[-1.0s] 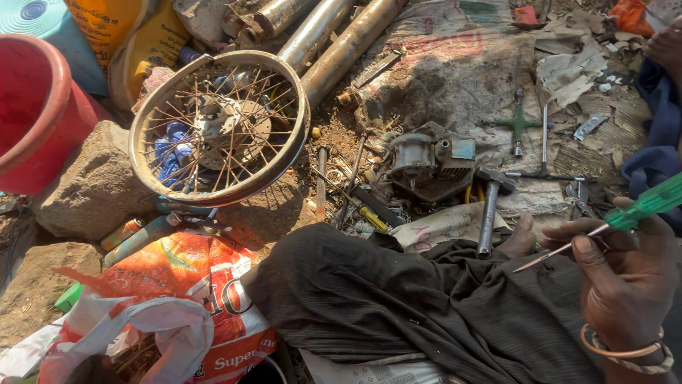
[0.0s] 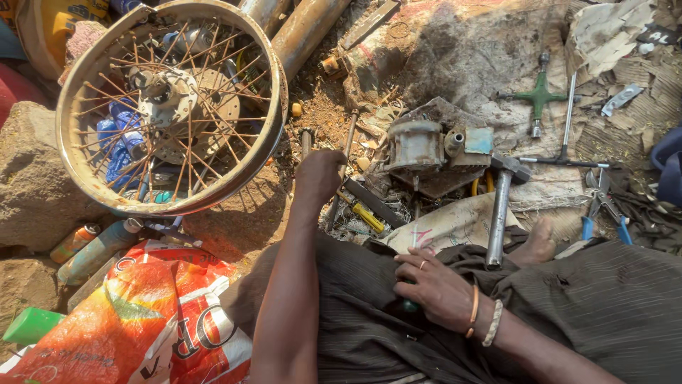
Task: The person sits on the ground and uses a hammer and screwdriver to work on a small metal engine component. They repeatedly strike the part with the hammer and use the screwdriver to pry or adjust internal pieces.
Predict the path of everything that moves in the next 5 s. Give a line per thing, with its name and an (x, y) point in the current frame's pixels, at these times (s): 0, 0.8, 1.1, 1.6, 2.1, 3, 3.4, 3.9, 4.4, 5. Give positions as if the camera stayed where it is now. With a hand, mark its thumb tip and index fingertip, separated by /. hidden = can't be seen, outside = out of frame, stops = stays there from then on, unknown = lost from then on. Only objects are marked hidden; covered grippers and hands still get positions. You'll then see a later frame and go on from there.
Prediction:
green-handled screwdriver: (409, 305) (416, 253) (416, 253) (416, 253) (416, 253) (416, 253) (416, 253) (418, 256) (498, 161) (486, 124)
steel-handled hammer: (501, 205) (500, 203) (504, 200) (581, 199) (507, 204) (527, 200) (511, 227) (477, 234) stops
flat dark metal chisel: (369, 198) (434, 148) (443, 155) (441, 152) (438, 145) (431, 154) (351, 140) (359, 150) stops
left hand: (338, 161)/(348, 160) (404, 158)/(401, 150) (413, 158)/(413, 148) (414, 160)/(416, 150) (412, 158)/(415, 141) (414, 160)/(409, 160) (350, 143)/(343, 146) (411, 156)/(412, 148) (437, 164)/(456, 152) (449, 186)/(458, 157)
right hand: (415, 293)/(396, 284) (469, 224)/(495, 205) (483, 221)/(511, 196) (550, 227)/(566, 204) (491, 233)/(505, 225) (506, 229)/(506, 231) (500, 214)/(487, 216) (440, 313)/(405, 287) (552, 186)/(566, 175) (521, 142)/(529, 118)

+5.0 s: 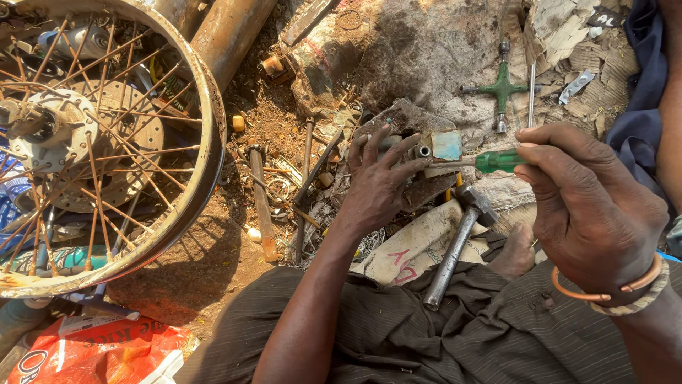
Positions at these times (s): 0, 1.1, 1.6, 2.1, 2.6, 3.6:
green-handled screwdriver: (482, 162) (467, 161) (484, 158) (494, 153) (533, 177) (546, 179)
left hand: (421, 197)/(429, 166) (404, 179)/(432, 163) (424, 197)/(423, 143) (396, 176)/(408, 138) (397, 192)/(405, 136) (423, 190)/(453, 170)
right hand: (515, 171)/(525, 147) (494, 179)/(491, 150) (500, 180)/(505, 143) (513, 163)/(527, 154) (541, 191)/(562, 185) (564, 203)/(552, 172)

